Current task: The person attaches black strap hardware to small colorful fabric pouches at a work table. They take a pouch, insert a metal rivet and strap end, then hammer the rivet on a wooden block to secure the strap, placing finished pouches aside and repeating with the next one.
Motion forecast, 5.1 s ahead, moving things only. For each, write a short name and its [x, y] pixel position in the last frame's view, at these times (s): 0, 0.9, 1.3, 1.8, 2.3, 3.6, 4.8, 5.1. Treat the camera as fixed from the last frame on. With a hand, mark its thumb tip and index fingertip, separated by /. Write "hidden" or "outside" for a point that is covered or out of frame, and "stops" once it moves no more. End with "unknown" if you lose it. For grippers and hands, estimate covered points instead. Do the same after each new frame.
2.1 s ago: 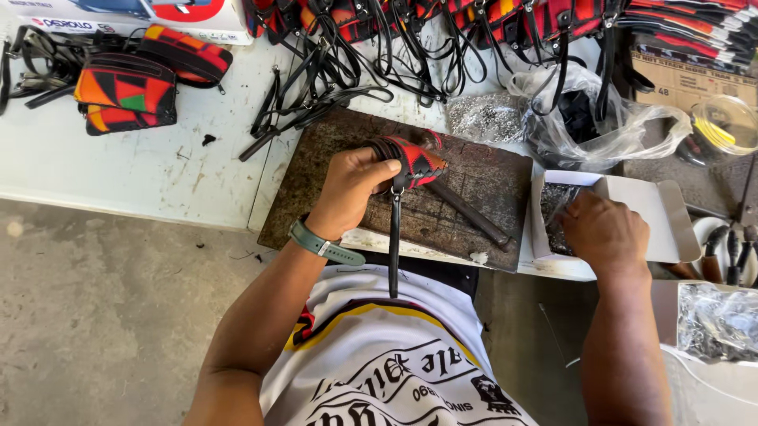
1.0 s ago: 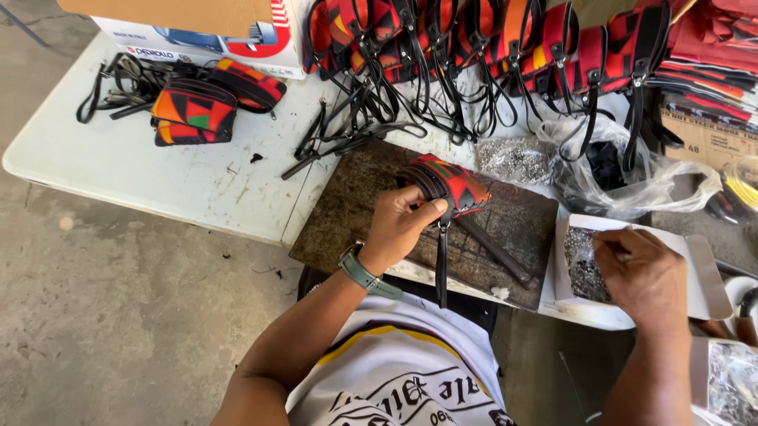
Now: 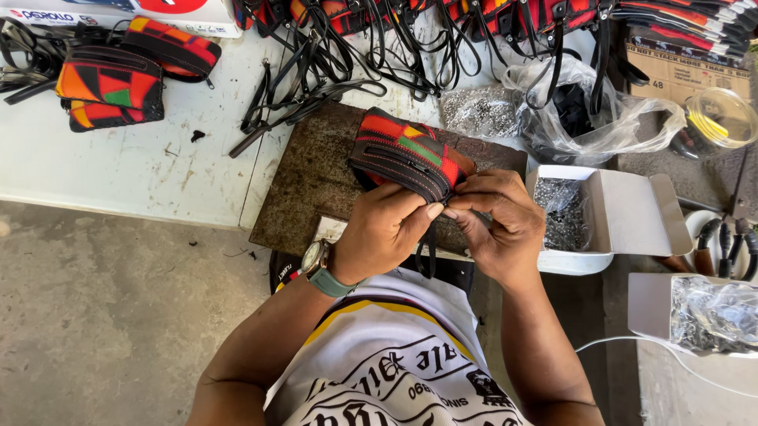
red patterned pouch with green stripe and wrist strap: [406, 155] [409, 187] [408, 176] [412, 176] [406, 181] [398, 191] [409, 181] [426, 181]
left hand: [438, 205]/[440, 193] [373, 178]/[390, 174] [393, 182]/[404, 169] [399, 180]/[409, 173] [398, 184]/[402, 179] [385, 174]/[383, 178] [392, 172]/[394, 173] [409, 179]/[407, 175]
right hand: [443, 210]/[453, 201] [418, 214]/[436, 204] [406, 208]/[435, 177] [453, 161]/[471, 142] [430, 185]/[418, 170] [561, 216]/[557, 213] [570, 195]/[576, 185] [444, 203]/[474, 181]

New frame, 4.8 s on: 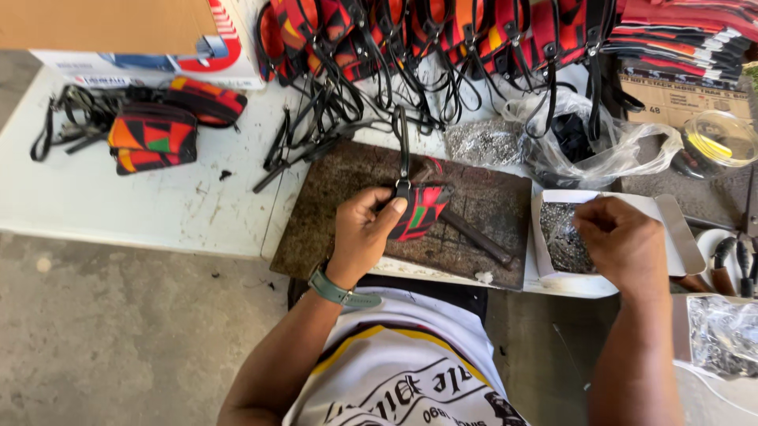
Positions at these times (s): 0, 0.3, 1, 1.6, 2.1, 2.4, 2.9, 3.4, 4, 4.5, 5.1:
red patterned pouch with green stripe and wrist strap: [418, 211] [434, 210] [430, 201] [431, 252] [420, 259] [418, 263] [395, 302] [359, 287] [357, 292] [324, 301] [324, 300]
metal rivet punch: [270, 178] [270, 178] [270, 178] [270, 178] [270, 178] [270, 178] [270, 178] hidden hidden [270, 222] [306, 263]
left hand: [402, 203]/[404, 204] [418, 209]/[416, 205] [429, 230]/[428, 220] [405, 233]/[414, 229] [406, 232]/[412, 246] [396, 230]/[404, 247] [389, 254]/[394, 262] [297, 176]/[295, 175] [276, 177]/[272, 165] [276, 230]/[277, 212] [318, 273]/[318, 264]
right hand: [578, 219]/[583, 210] [451, 230]/[478, 209] [443, 227]/[475, 196] [461, 255]/[463, 211] [456, 260]/[453, 227] [452, 259]/[448, 228] [430, 316]/[426, 278] [378, 307]/[379, 294] [386, 299]/[375, 268] [353, 319]/[351, 298] [343, 315]/[340, 293]

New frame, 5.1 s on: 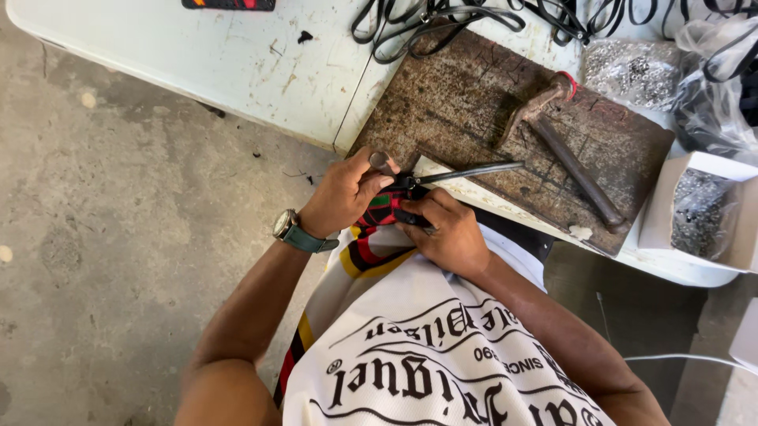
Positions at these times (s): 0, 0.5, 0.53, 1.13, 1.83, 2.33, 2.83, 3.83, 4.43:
red patterned pouch with green stripe and wrist strap: [386, 207] [398, 204] [399, 201] [399, 189] [392, 192] [392, 200] [392, 203] [368, 206] [382, 200]
metal rivet punch: [380, 163] [397, 171] [398, 168] [401, 154] [388, 162] [391, 168] [368, 170] [325, 174] [352, 168]
hammer with red band: [563, 151] [561, 126] [564, 121] [697, 34] [582, 108] [594, 149] stops
left hand: [386, 177]/[388, 167] [398, 181]/[400, 165] [399, 179]/[401, 163] [400, 166]/[400, 151] [391, 172]/[387, 160] [398, 179]/[395, 166] [412, 200]/[412, 184] [334, 182]/[336, 170] [362, 177]/[360, 163]
right hand: [402, 228]/[405, 205] [556, 132]/[570, 112] [566, 121]/[577, 104] [710, 106]/[710, 95] [578, 126]/[590, 96] [487, 118]/[485, 114] [382, 151]/[367, 121] [383, 231]/[376, 199] [401, 220]/[392, 193]

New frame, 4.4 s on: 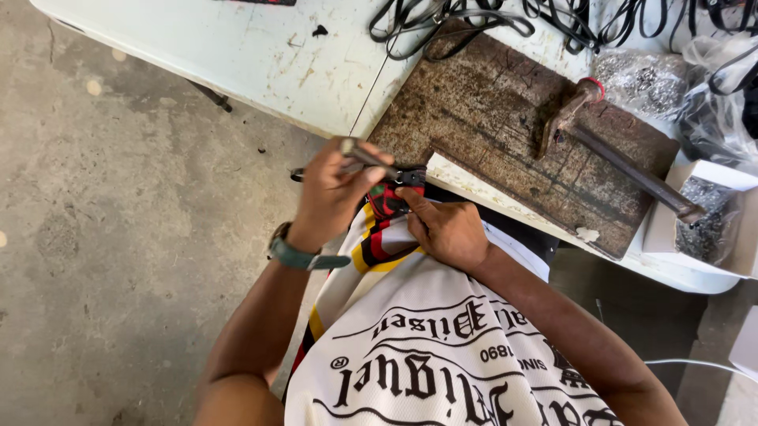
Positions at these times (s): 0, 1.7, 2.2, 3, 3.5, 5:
red patterned pouch with green stripe and wrist strap: [393, 196] [399, 185] [398, 182] [486, 182] [660, 48] outside
metal rivet punch: [371, 160] hidden [378, 153] [366, 57] [373, 86] [369, 82]
hammer with red band: [610, 151] [485, 127] [565, 138] [580, 149] stops
left hand: [378, 170]/[376, 157] [406, 165]/[405, 158] [389, 158]/[385, 147] [364, 83]/[355, 72] [355, 101]/[359, 85] [326, 4]/outside
right hand: [411, 216]/[404, 190] [560, 148]/[569, 128] [570, 162]/[581, 129] [532, 184]/[541, 163] [678, 94]/[749, 59] [753, 45]/outside

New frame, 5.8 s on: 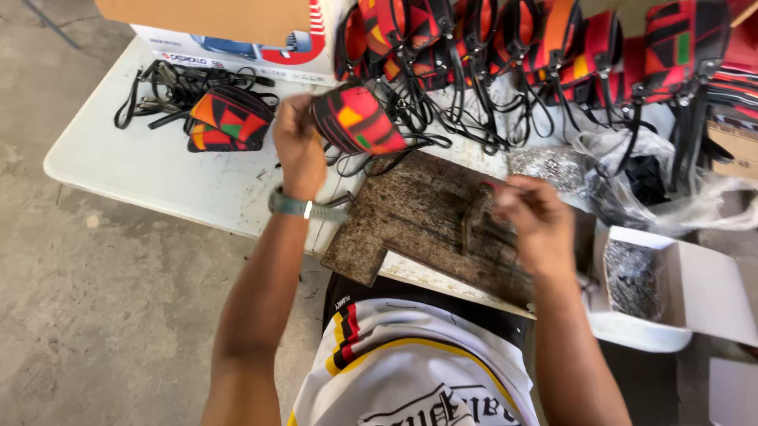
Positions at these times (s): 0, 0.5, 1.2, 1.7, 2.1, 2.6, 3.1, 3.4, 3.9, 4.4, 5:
red, orange and yellow patterned pouch: [358, 118] [457, 190] [421, 213] [424, 222] [423, 222] [456, 222] [469, 231] [465, 229] [456, 234] [428, 226] [447, 247]
left hand: [316, 104]/[317, 102] [403, 193]/[394, 172] [427, 201]/[415, 188] [430, 205]/[417, 193] [429, 205]/[418, 194] [456, 198]/[444, 194] [473, 213]/[457, 202] [475, 218]/[455, 195] [471, 244]/[457, 210] [434, 229]/[423, 205] [462, 255]/[456, 232]
right hand: [504, 199]/[508, 181] [463, 222]/[478, 198] [558, 165]/[565, 159] [547, 166]/[557, 164] [564, 149]/[569, 152] [476, 223]/[498, 207] [489, 236]/[516, 220] [481, 241]/[514, 222] [484, 246]/[510, 221] [491, 223]/[494, 212] [550, 151]/[557, 151]

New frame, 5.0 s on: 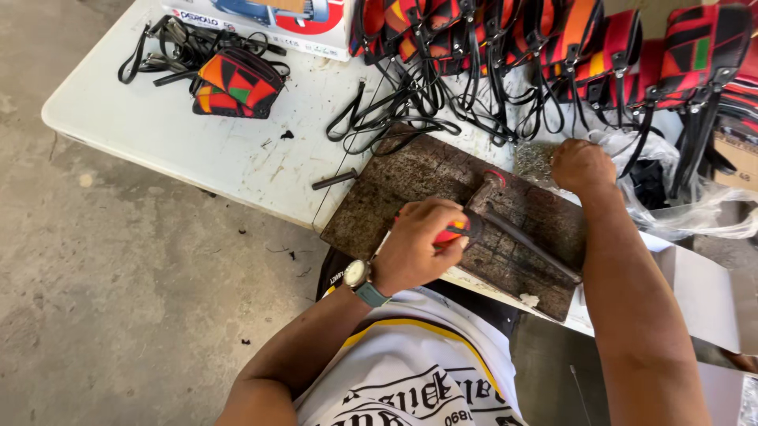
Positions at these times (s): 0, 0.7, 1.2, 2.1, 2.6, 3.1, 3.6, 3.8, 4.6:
red, orange and yellow patterned pouch: [452, 228] [459, 218] [464, 224] [437, 199] [431, 198] [439, 197] [448, 196] stops
black wrist strap with metal ring: hidden hidden hidden hidden hidden hidden [542, 119] [557, 132] [532, 176]
left hand: [463, 242]/[459, 218] [452, 218]/[439, 197] [455, 223]/[446, 199] [422, 220]/[414, 193] [474, 142]/[471, 132] [489, 140]/[491, 137] [569, 94]/[553, 88] [579, 96]/[557, 94] [557, 139]/[550, 132]
right hand: [557, 151]/[563, 151] [475, 229]/[475, 226] [470, 225]/[474, 223] [440, 222]/[444, 215] [441, 231]/[450, 211] [457, 247]/[461, 222] [553, 183]/[554, 167] [542, 173]/[569, 156] [543, 192]/[524, 200]

